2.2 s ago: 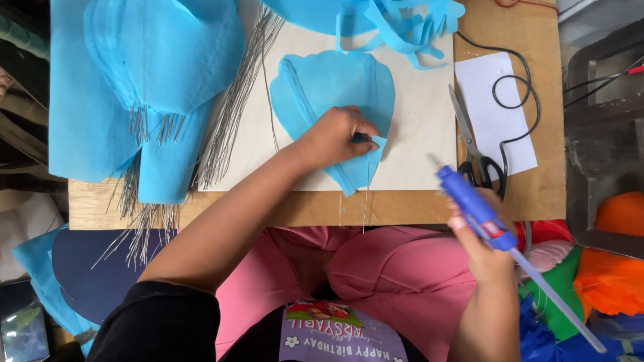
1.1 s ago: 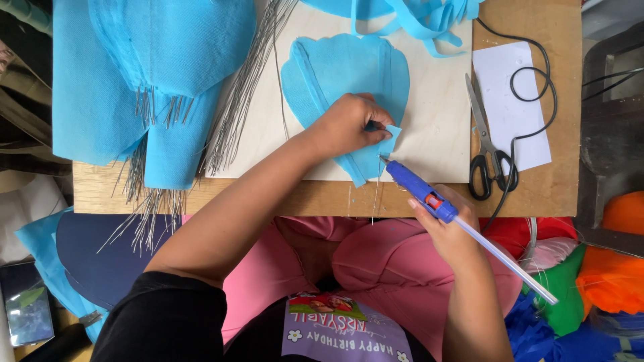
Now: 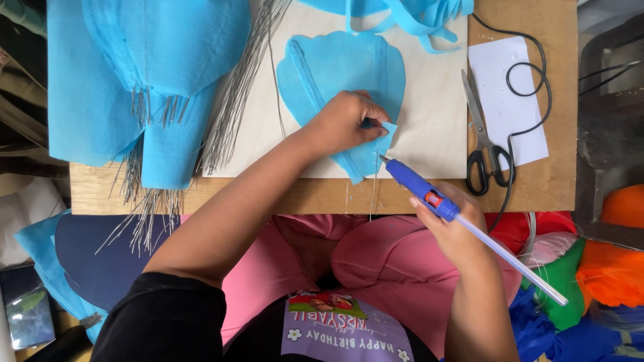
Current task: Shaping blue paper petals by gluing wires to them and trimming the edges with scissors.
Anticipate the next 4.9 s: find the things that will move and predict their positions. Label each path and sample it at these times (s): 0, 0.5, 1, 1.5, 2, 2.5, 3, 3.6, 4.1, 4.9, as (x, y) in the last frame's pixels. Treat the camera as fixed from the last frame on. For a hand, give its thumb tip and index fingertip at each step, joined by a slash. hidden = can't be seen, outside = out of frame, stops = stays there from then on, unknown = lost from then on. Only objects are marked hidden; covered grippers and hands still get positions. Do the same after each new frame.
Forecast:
blue hot glue gun: (421, 188) (419, 199) (421, 199) (423, 199) (421, 186) (518, 163) (501, 151) (499, 158) stops
narrow blue paper strip: (382, 105) (384, 104) (386, 105) (385, 104) (386, 105) (395, 105) (391, 115) (386, 112) stops
left hand: (384, 136)/(384, 128) (384, 135)/(385, 127) (385, 135)/(387, 127) (385, 136)/(388, 124) (385, 136)/(387, 127) (387, 137)/(386, 134) (373, 131)/(398, 130) (385, 139)/(398, 117) (377, 127)/(399, 103) (379, 137)/(389, 92)
right hand: (410, 203)/(426, 202) (413, 214)/(426, 210) (416, 214)/(427, 215) (415, 217)/(427, 214) (416, 206)/(429, 201) (502, 189)/(528, 173) (511, 172)/(522, 149) (385, 178)/(386, 178) (379, 182)/(386, 172) (360, 198)/(394, 146)

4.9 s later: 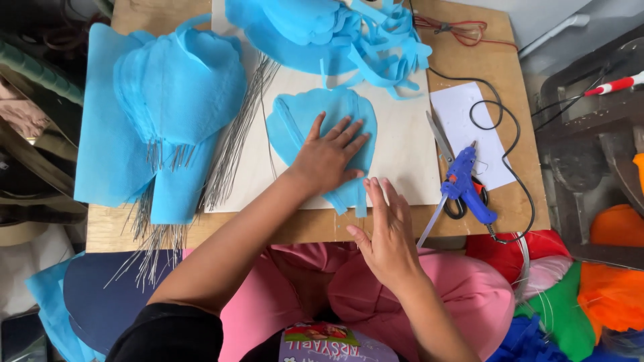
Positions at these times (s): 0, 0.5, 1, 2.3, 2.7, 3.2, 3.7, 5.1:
blue hot glue gun: (462, 182) (462, 182) (462, 182) (462, 182) (463, 178) (479, 180) (497, 187) (507, 186)
black-handled scissors: (449, 161) (449, 161) (449, 161) (449, 161) (449, 161) (449, 161) (449, 161) (481, 215)
left hand: (361, 173)/(365, 136) (359, 186)/(365, 120) (353, 134)/(361, 113) (351, 172)/(358, 103) (366, 170)/(375, 113) (368, 170)/(371, 117) (359, 175)/(370, 115) (305, 144)/(292, 129)
right hand: (346, 227)/(371, 179) (320, 246)/(364, 189) (339, 227)/(378, 174) (349, 245)/(394, 192) (468, 216)/(488, 189) (488, 207)/(497, 191) (519, 208)/(517, 186) (489, 253)/(491, 218)

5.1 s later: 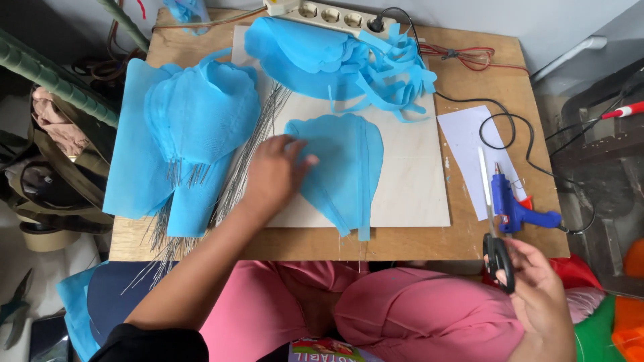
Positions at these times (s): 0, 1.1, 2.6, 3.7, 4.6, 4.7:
black-handled scissors: (493, 236) (471, 262) (452, 252) (433, 262) (428, 313) (427, 311)
blue paper petal with wires: (336, 165) (341, 162) (347, 168) (370, 286) (362, 280) (359, 277)
narrow blue paper strip: (362, 179) (362, 179) (375, 181) (396, 278) (392, 263) (388, 261)
left hand: (314, 165)/(303, 151) (456, 265)/(464, 220) (351, 227)/(373, 209) (384, 250)/(384, 246) (390, 222)/(375, 222) (386, 223)/(376, 221)
right hand: (505, 276)/(506, 239) (493, 344)/(447, 254) (420, 274)/(445, 241) (409, 290)/(423, 253) (404, 321)/(395, 278) (403, 319)/(395, 278)

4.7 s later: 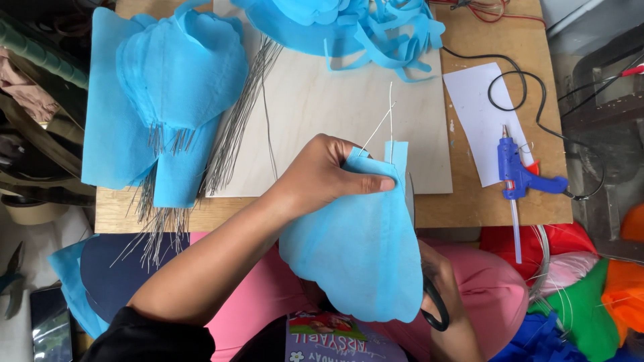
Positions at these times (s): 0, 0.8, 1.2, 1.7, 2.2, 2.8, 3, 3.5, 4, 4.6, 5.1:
black-handled scissors: (427, 280) (411, 251) (410, 251) (409, 252) (407, 250) (407, 246) (407, 246) (407, 244) (406, 243) (406, 238) (405, 234)
narrow blue paper strip: (388, 229) (379, 226) (379, 227) (378, 227) (375, 227) stops
right hand: (400, 287)/(394, 245) (405, 283)/(396, 249) (402, 281)/(394, 251) (402, 282)/(394, 248) (397, 283)/(391, 252) (392, 288)/(390, 248) (390, 285)/(389, 244) (391, 280)/(389, 244) (394, 274)/(389, 250) (389, 277)/(390, 245) (387, 278)/(389, 241)

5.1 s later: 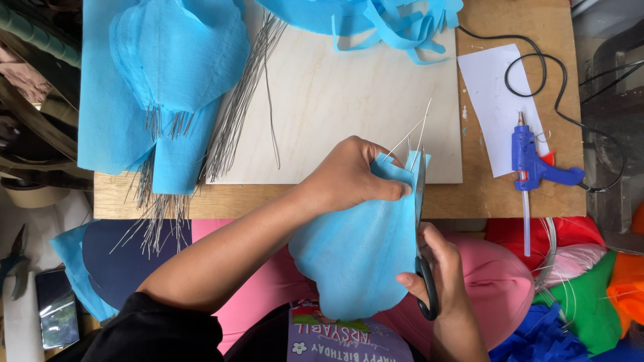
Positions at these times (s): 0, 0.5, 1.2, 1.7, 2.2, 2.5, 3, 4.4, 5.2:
black-handled scissors: (419, 231) (420, 230) (421, 228) (420, 227) (422, 227) (424, 244) (430, 254) (456, 259) (469, 261)
blue paper petal with wires: (358, 245) (360, 246) (364, 248) (366, 249) (368, 250) (366, 248) (360, 220) (351, 225) (344, 232)
narrow blue paper strip: (390, 231) (391, 232) (393, 234) (394, 237) (395, 238) (392, 235) (387, 217) hidden hidden
small blue paper offcut: hidden hidden hidden hidden hidden hidden (424, 164) (423, 182) (415, 194)
left hand: (398, 192)/(399, 185) (400, 193)/(401, 187) (404, 192)/(404, 188) (404, 195)/(405, 191) (406, 198)/(406, 195) (403, 189)/(403, 185) (399, 185)/(396, 179) (393, 208)/(393, 186) (391, 214)/(403, 197)
right hand: (399, 278)/(401, 238) (399, 264)/(403, 242) (400, 273)/(402, 232) (397, 272)/(402, 233) (398, 268)/(405, 229) (411, 285)/(407, 236) (426, 294)/(415, 261) (475, 300)/(451, 283) (488, 304)/(469, 286)

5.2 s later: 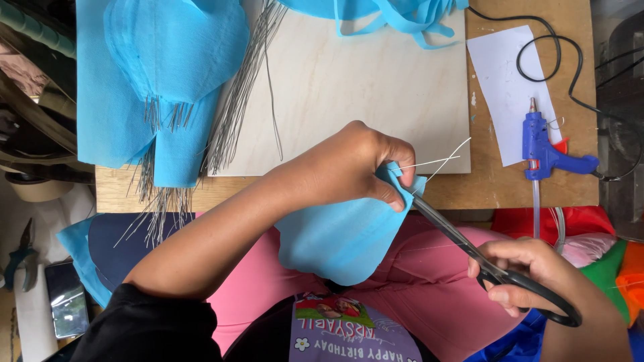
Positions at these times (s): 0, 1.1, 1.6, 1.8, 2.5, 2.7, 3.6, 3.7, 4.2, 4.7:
black-handled scissors: (475, 253) (476, 250) (467, 261) (465, 260) (452, 258) (457, 265) (491, 241) (494, 237) (456, 211) (435, 228)
blue paper petal with wires: (346, 225) (347, 220) (342, 210) (341, 209) (337, 210) (339, 208) (344, 213) (350, 226) (359, 244) (345, 220)
small blue paper offcut: (420, 185) (423, 183) (422, 183) (420, 178) (411, 160) stops
left hand: (394, 207)/(407, 189) (398, 203)/(430, 154) (396, 207)/(434, 123) (393, 202)/(431, 120) (390, 215)/(430, 124) (387, 222)/(435, 130) (388, 219)/(433, 123) (391, 216)/(428, 119) (402, 221)/(422, 155) (385, 208)/(388, 201)
right hand: (495, 298)/(475, 279) (488, 291)/(478, 276) (476, 305)/(460, 277) (464, 297)/(459, 275) (454, 297)/(446, 271) (469, 308)/(455, 283) (473, 281)/(474, 246) (461, 276)/(473, 231) (412, 227)/(444, 200) (426, 273)/(422, 233)

